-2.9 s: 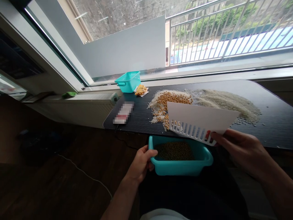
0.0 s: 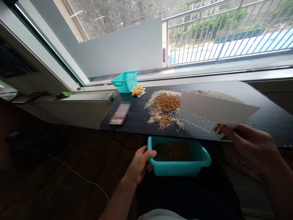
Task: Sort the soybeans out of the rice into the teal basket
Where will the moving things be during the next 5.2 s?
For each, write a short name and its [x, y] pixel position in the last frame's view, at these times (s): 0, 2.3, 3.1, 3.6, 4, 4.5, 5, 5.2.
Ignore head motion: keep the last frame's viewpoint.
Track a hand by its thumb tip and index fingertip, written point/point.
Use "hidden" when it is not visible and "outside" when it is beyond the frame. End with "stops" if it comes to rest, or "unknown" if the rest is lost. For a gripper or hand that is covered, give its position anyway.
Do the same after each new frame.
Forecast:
white slotted plastic scraper: hidden [203, 117] [194, 118] [201, 122] [199, 125] [190, 122] [217, 117] [215, 112]

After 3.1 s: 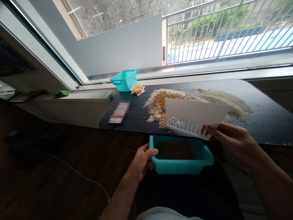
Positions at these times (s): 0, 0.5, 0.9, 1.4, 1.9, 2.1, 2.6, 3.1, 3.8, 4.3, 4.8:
white slotted plastic scraper: [194, 117] [200, 121] [199, 124] [189, 120] [217, 115] [215, 111] [197, 108] [194, 112] hidden hidden [200, 120]
teal basket with soybeans: [180, 156] [180, 155] [180, 155] [178, 154] [177, 154] [177, 155] [178, 155] [177, 154] [173, 153] [176, 153] [177, 153]
right hand: [205, 127]/[202, 128] [211, 133]/[206, 129] [211, 137]/[208, 132] [201, 133]/[198, 131] [223, 130]/[221, 129] [221, 122]/[219, 125] [204, 117]/[204, 121] [202, 122]/[203, 128] unknown

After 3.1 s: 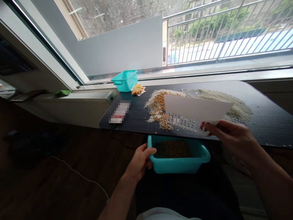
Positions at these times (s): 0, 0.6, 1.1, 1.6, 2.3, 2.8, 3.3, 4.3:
white slotted plastic scraper: [194, 113] hidden hidden [200, 121] [199, 119] [198, 117] [199, 118] [193, 123]

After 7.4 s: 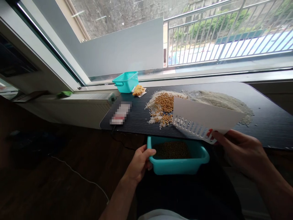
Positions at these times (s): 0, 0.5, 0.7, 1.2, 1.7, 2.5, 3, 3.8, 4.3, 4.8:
white slotted plastic scraper: [204, 119] [201, 121] [200, 122] [197, 125] [196, 122] [195, 116] [193, 112] [197, 119] [199, 122] [200, 121]

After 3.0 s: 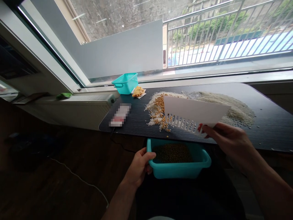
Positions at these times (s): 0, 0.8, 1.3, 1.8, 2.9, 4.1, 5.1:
white slotted plastic scraper: [193, 115] [197, 122] [199, 125] [200, 123] [198, 122] [199, 121] [186, 123]
right hand: [201, 126]/[200, 129] [207, 136]/[204, 133] [209, 138]/[206, 133] [210, 138]/[207, 134] [205, 135]/[203, 134] [208, 132]/[205, 134] [197, 135]/[193, 132]

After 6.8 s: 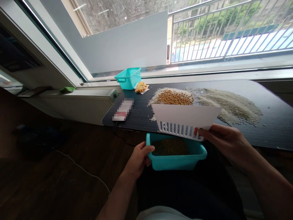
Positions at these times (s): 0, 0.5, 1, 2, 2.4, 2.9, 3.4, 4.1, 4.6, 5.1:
white slotted plastic scraper: [184, 120] [178, 121] [217, 115] [190, 104] [186, 110] [201, 111] [192, 116] [181, 122] [201, 117] [200, 119]
teal basket with soybeans: [175, 152] [175, 152] [176, 153] [183, 156] [183, 156] [183, 156] [184, 155] [174, 154] [178, 154] [178, 154]
left hand: [156, 146]/[151, 149] [156, 146]/[150, 149] [157, 146]/[151, 149] [162, 148]/[157, 150] [162, 148]/[157, 150] [163, 148]/[158, 150] [163, 148]/[158, 150] [156, 146]/[150, 149] [158, 147]/[153, 149] [159, 147]/[153, 149]
right hand: [195, 132]/[192, 127] [189, 133]/[186, 132] [218, 130]/[216, 129] [199, 115]/[197, 119] [197, 118]/[194, 120] [208, 122]/[204, 123] unknown

